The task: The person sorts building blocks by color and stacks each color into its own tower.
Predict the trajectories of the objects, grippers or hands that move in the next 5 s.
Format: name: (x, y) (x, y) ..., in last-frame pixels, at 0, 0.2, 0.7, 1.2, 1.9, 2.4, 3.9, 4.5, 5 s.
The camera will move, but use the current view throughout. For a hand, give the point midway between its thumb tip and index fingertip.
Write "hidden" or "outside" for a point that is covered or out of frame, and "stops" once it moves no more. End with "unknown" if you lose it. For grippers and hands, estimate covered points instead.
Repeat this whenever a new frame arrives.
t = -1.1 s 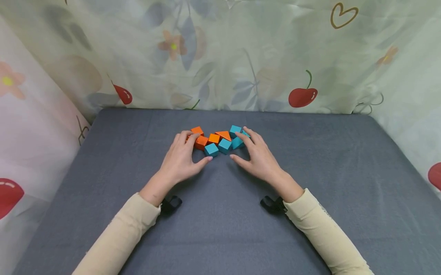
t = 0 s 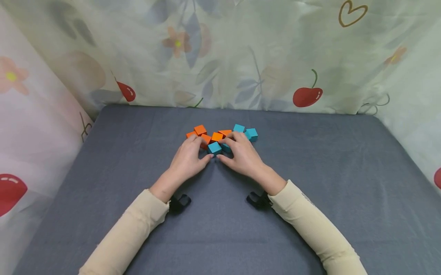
blue cube block: (215, 149) (215, 149) (215, 149) (214, 150) (210, 155) (203, 161) (190, 169) stops
left hand: (211, 151) (211, 151) (214, 151) (213, 151) (209, 155) (203, 161) (189, 168) stops
right hand: (218, 149) (217, 149) (216, 148) (216, 148) (213, 154) (207, 160) (194, 168) (207, 157) (223, 146)

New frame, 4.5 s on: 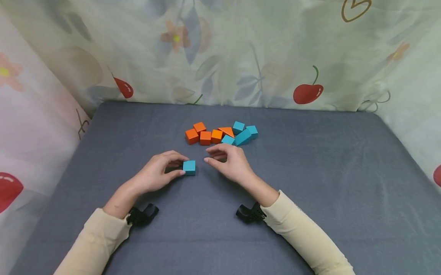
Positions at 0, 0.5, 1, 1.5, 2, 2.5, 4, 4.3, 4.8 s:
blue cube block: (228, 141) (228, 141) (227, 142) (227, 143) (224, 147) (215, 155) (201, 167) stops
right hand: (207, 155) (223, 144) (227, 142) (228, 143) (226, 146) (217, 154) (204, 165) (203, 165) (208, 161)

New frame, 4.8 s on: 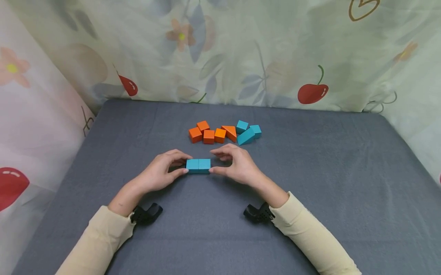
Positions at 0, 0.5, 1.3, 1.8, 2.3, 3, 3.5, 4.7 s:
right hand: (211, 160) (226, 153) (246, 137) (255, 131) (257, 129) (257, 129) (258, 130) (254, 125)

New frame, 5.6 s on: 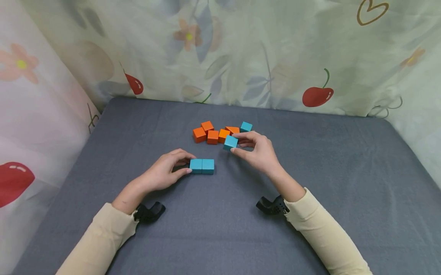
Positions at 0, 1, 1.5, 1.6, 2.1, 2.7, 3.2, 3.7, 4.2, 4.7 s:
blue cube block: (231, 143) (210, 158) (205, 160) (203, 160) (198, 160) stops
right hand: (232, 143) (212, 156) (207, 158) (205, 159) (201, 159) (198, 159) (205, 155) (228, 138) (237, 129) (243, 126)

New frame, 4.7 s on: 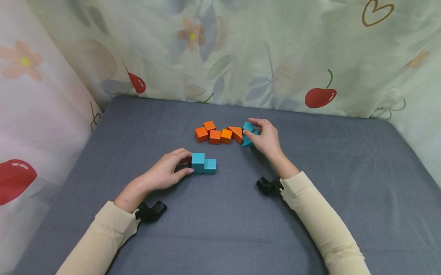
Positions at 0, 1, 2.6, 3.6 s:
blue cube block: (249, 128) (248, 127) (228, 139) (213, 160)
right hand: (246, 126) (248, 127) (229, 139) (213, 159)

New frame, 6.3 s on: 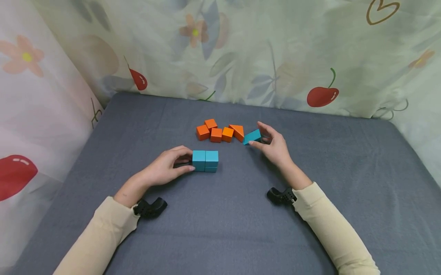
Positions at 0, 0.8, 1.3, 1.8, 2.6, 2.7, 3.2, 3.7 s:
blue triangular block: (253, 137) (251, 137) (256, 137) (253, 137) (241, 140) (240, 141) (229, 144) (217, 147)
right hand: (253, 132) (251, 136) (252, 133) (249, 134) (238, 139) (236, 139) (227, 143) (215, 147)

